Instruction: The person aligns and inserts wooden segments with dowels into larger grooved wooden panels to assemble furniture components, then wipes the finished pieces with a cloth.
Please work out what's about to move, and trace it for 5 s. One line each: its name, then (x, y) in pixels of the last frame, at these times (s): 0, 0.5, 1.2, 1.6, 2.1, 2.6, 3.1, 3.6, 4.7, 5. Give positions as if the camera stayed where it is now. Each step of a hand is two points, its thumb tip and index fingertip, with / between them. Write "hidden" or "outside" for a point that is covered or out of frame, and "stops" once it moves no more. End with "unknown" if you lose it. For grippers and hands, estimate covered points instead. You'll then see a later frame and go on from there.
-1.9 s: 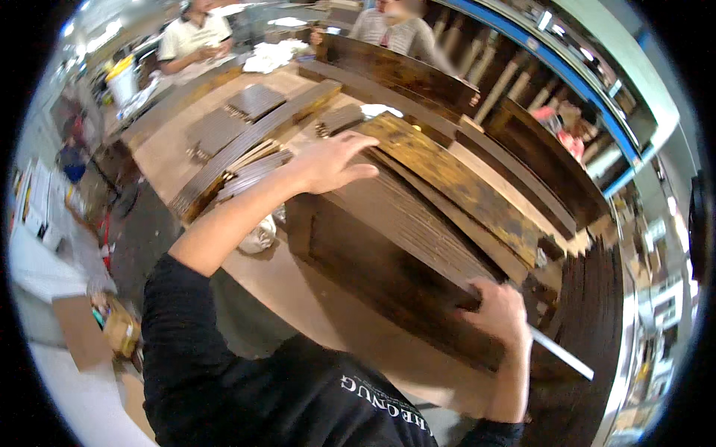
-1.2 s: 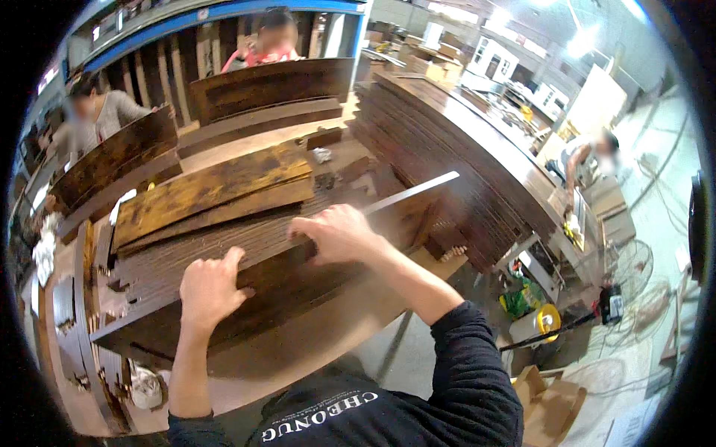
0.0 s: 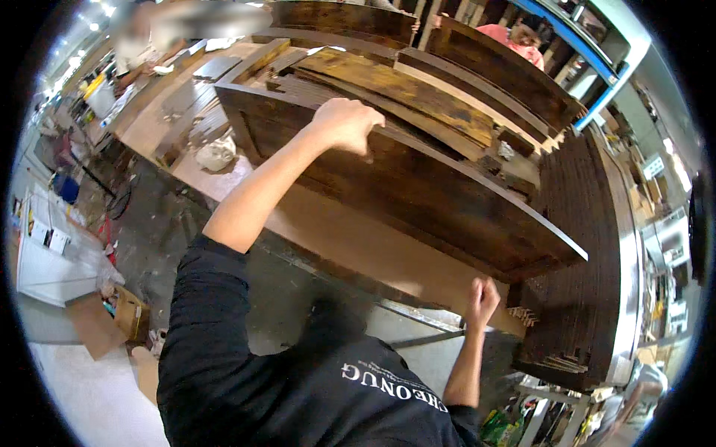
assembled dark wooden door panel: (403, 184) (361, 232) (334, 259) (343, 260) (347, 261) (348, 264) (344, 265) (345, 260) (348, 274) (342, 273)
crumpled white cloth: (217, 154) (217, 154) (217, 154) (227, 150) (232, 163) (220, 155) (228, 164) (232, 163) (192, 148) (197, 152)
left hand: (364, 158)/(374, 128) (333, 222)/(344, 201) (287, 190)/(286, 177) (248, 172)/(250, 157) (251, 186)/(259, 182) (235, 178)/(241, 172) (244, 185)/(250, 182) (247, 181)/(252, 179) (235, 164)/(234, 156) (301, 218)/(304, 190)
right hand: (477, 280)/(475, 294) (463, 313)/(449, 281) (407, 342)/(402, 326) (410, 344)/(408, 330) (411, 341)/(411, 326) (417, 345)/(415, 332) (415, 344)/(412, 331) (412, 335)/(410, 323) (412, 351)/(408, 335) (405, 348)/(404, 336)

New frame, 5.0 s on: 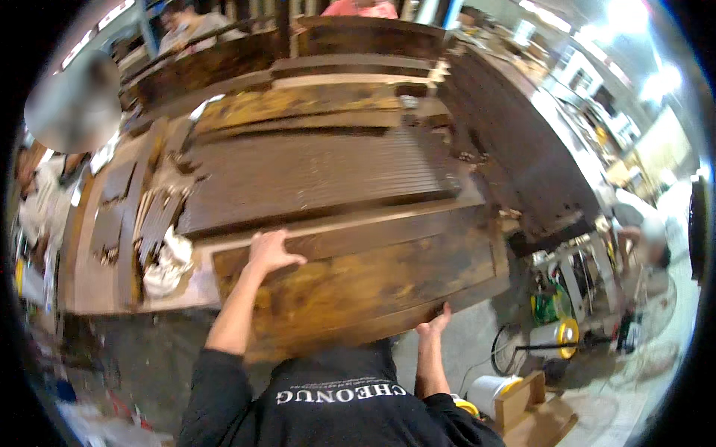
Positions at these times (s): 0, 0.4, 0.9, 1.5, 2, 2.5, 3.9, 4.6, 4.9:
assembled dark wooden door panel: (364, 282) (370, 186) (387, 220) (351, 284) (337, 274) (355, 275) (560, 181) (587, 145) (573, 134)
left hand: (304, 262)/(287, 238) (211, 190)/(176, 132) (265, 230)/(245, 210) (312, 342)/(307, 334) (239, 286)/(228, 279) (233, 307)/(208, 290) (383, 166)/(398, 147) (540, 88)/(520, 83) (552, 125)/(526, 105)
right hand: (449, 301)/(439, 294) (436, 233)/(423, 222) (471, 253)/(464, 247) (501, 281)/(474, 262) (453, 290)/(437, 281) (441, 291)/(429, 283) (599, 351)/(615, 296) (627, 246)/(635, 256) (608, 215)/(617, 218)

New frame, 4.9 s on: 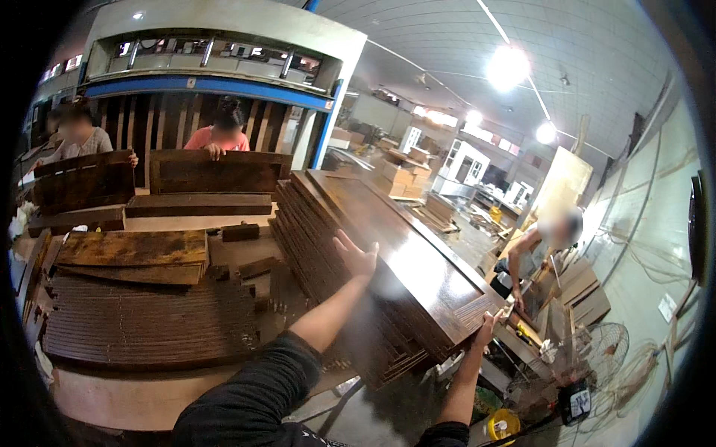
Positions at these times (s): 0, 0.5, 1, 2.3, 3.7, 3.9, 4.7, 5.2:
assembled dark wooden door panel: (403, 246) (403, 254) (408, 257) (388, 231) stops
short wooden rail with dowels: hidden hidden hidden (259, 394) (228, 339) (233, 347) (257, 349) (297, 345)
long grooved wooden stile: (151, 370) (151, 370) (151, 370) (151, 370) (151, 370) (151, 370) (151, 370) (152, 394)
left hand: (377, 244)/(340, 230) (427, 301)/(416, 282) (432, 294)/(419, 275) (251, 410)/(245, 387) (236, 351)/(233, 344) (237, 354)/(230, 353) (254, 359)/(253, 351) (139, 382)/(131, 371)
right hand: (487, 315)/(503, 309) (487, 316)/(498, 308) (498, 310)/(510, 302) (268, 363)/(265, 360) (250, 373)/(260, 362) (250, 374)/(259, 363) (258, 359)/(274, 332) (268, 355)/(306, 340)

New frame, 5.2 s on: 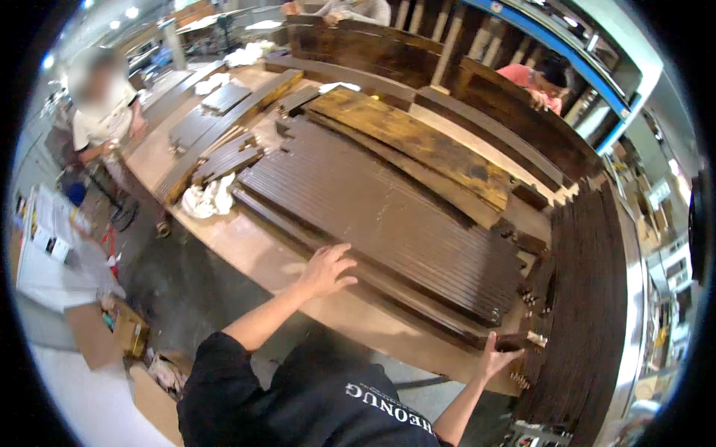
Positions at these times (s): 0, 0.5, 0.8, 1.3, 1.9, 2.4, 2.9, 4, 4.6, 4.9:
short wooden rail with dowels: (517, 342) (511, 348) (507, 356) (502, 344) (510, 339) (507, 339) (506, 338) (500, 342) (528, 345) (526, 343)
long grooved wooden stile: (352, 286) (368, 284) stops
thin mottled brown wooden panel: (414, 140) (413, 144) (417, 159) (437, 180) (389, 268) (385, 272) (387, 268) (388, 270) (402, 274) (396, 272)
left hand: (355, 278)/(353, 261) (374, 160)/(384, 137) (377, 172)/(395, 157) (367, 162)/(375, 156) (282, 220)/(310, 214) (286, 221)/(311, 220) (293, 204)/(316, 201) (298, 214)/(329, 212) (329, 235)/(366, 218) (275, 197)/(297, 172)
right hand: (492, 332)/(522, 341) (478, 338)/(495, 350) (476, 344)/(491, 351) (474, 340)/(488, 348) (513, 337)/(550, 335) (513, 338)/(543, 329) (514, 336)/(539, 330) (528, 327)/(534, 333) (553, 325)/(558, 331) (554, 324)/(559, 329)

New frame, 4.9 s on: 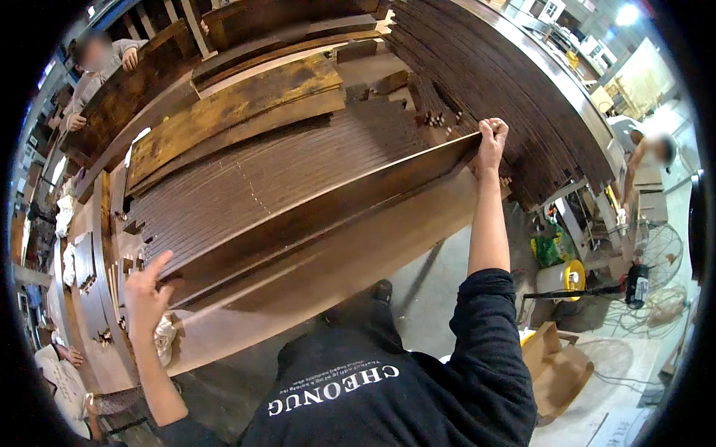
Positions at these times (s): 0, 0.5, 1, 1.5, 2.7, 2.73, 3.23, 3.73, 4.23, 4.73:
short wooden rail with dowels: (475, 156) (485, 161) (490, 154) (493, 156) (492, 150) (492, 149) (490, 148) (495, 137) (494, 147) (480, 185)
thin mottled brown wooden panel: (319, 215) (305, 221) (288, 209) (294, 215) (333, 200) (336, 199) (364, 181) (387, 172) (359, 188) (265, 242)
left hand: (177, 283)/(165, 248) (198, 275)/(190, 255) (201, 253)/(193, 229) (204, 258)/(191, 246) (212, 255)/(199, 243) (214, 254)/(200, 242) (213, 255)/(202, 239) (203, 260)/(193, 253) (218, 256)/(203, 252) (211, 253)/(188, 232)
right hand: (482, 122)/(491, 122) (488, 115)/(495, 114) (499, 111)/(502, 111) (501, 113)/(503, 118) (502, 111)/(498, 108) (502, 111)/(496, 109) (485, 120)/(495, 116) (493, 124)/(493, 114) (493, 120)/(497, 115) (278, 238)/(258, 200)

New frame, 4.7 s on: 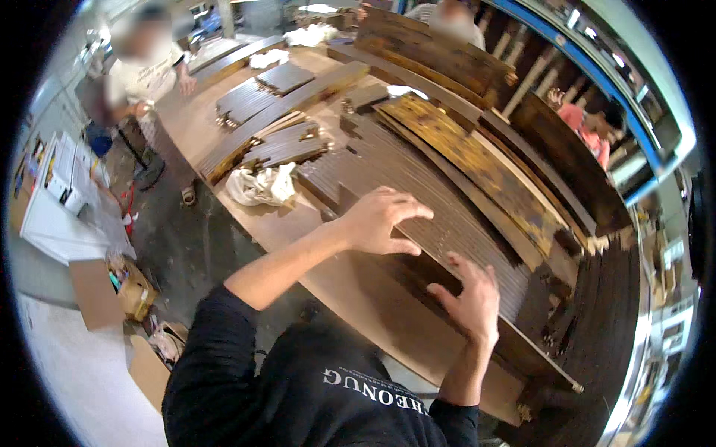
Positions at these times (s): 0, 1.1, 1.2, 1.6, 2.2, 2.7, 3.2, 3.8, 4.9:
short wooden rail with dowels: (548, 397) (507, 362) (510, 366) (514, 374) (517, 377) (516, 371) (522, 366) (524, 352) (534, 358)
long grooved wooden stile: (408, 288) (365, 278) (366, 277) (368, 281) (370, 287) (372, 289) (370, 283) (368, 278) (389, 293)
thin mottled brown wooden panel: (436, 282) (408, 281) (411, 282) (408, 286) (407, 291) (405, 290) (396, 279) (395, 272) (408, 279)
short wooden rail with dowels: (293, 160) (276, 145) (285, 145) (295, 158) (262, 135) (212, 102) (285, 193) (292, 191) (304, 195)
left hand: (406, 239)/(413, 209) (275, 156)/(273, 150) (278, 156)/(277, 152) (288, 174)/(288, 165) (260, 128)/(256, 127) (202, 82)/(202, 86) (334, 201)/(314, 200) (335, 193)/(324, 190) (331, 194)/(328, 186)
right hand: (439, 288)/(461, 257) (375, 259)/(387, 255) (373, 259)/(386, 255) (369, 257)/(380, 254) (364, 258)/(380, 254) (364, 256)/(381, 253) (365, 254)/(381, 253) (365, 251)/(380, 250) (367, 249)/(380, 247)

